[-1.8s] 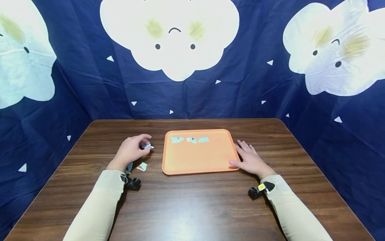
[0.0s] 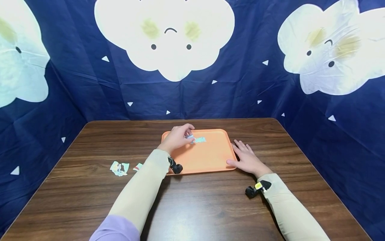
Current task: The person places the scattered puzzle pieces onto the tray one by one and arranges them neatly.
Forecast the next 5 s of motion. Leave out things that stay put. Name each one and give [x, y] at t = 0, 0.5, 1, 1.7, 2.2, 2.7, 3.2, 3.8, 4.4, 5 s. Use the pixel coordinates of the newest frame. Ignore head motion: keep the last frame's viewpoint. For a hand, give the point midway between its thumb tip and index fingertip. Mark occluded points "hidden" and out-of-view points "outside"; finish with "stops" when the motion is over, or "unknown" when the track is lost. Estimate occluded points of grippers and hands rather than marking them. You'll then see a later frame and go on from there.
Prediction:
small light-blue puzzle piece: [190, 137] [201, 135] [209, 135] [213, 137] stops
left hand: [189, 134] [200, 132] [208, 131] [212, 133] [213, 135] [212, 136] [212, 133] [197, 132] [164, 145] [122, 157]

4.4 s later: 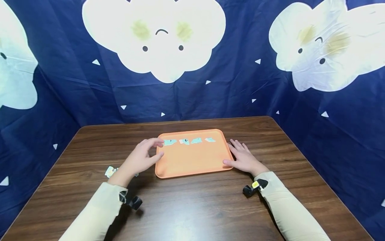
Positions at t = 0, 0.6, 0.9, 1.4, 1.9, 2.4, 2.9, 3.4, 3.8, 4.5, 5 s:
large multicolored puzzle piece: [111, 172] [111, 172] [111, 172] [111, 172] [112, 176] [120, 177] [133, 171] [146, 166] [154, 163] [168, 154] [171, 153]
left hand: [158, 148] [116, 161] [107, 169] [105, 175] [106, 174] [113, 175] [124, 169] [138, 164] [147, 162] [161, 153] [164, 151]

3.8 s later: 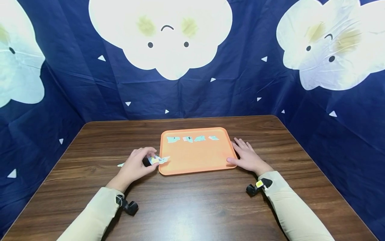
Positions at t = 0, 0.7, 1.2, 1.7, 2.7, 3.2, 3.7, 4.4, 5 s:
large multicolored puzzle piece: [158, 160] [172, 151] stops
left hand: [151, 159] [165, 150] [168, 148] [169, 147] [161, 145] [135, 151] [125, 159] [119, 162] [118, 163]

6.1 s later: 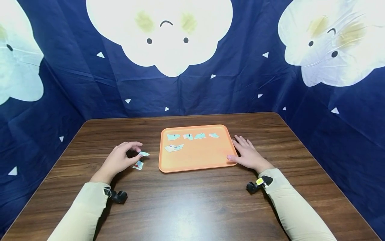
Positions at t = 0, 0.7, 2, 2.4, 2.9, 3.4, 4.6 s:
triangular light-blue puzzle piece: [144, 154] [160, 149] [187, 144] [191, 146] stops
left hand: [135, 151] [153, 146] [179, 141] [185, 142] [186, 144] [183, 141] [139, 152]

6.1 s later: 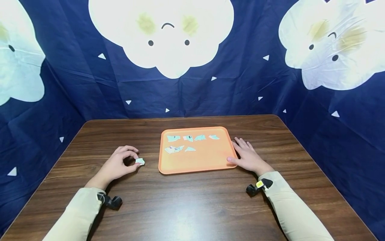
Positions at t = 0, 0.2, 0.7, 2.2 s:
light-blue puzzle piece with red mark: [140, 162] [143, 157] [154, 152] hidden
left hand: [132, 164] [135, 159] [147, 154] unknown

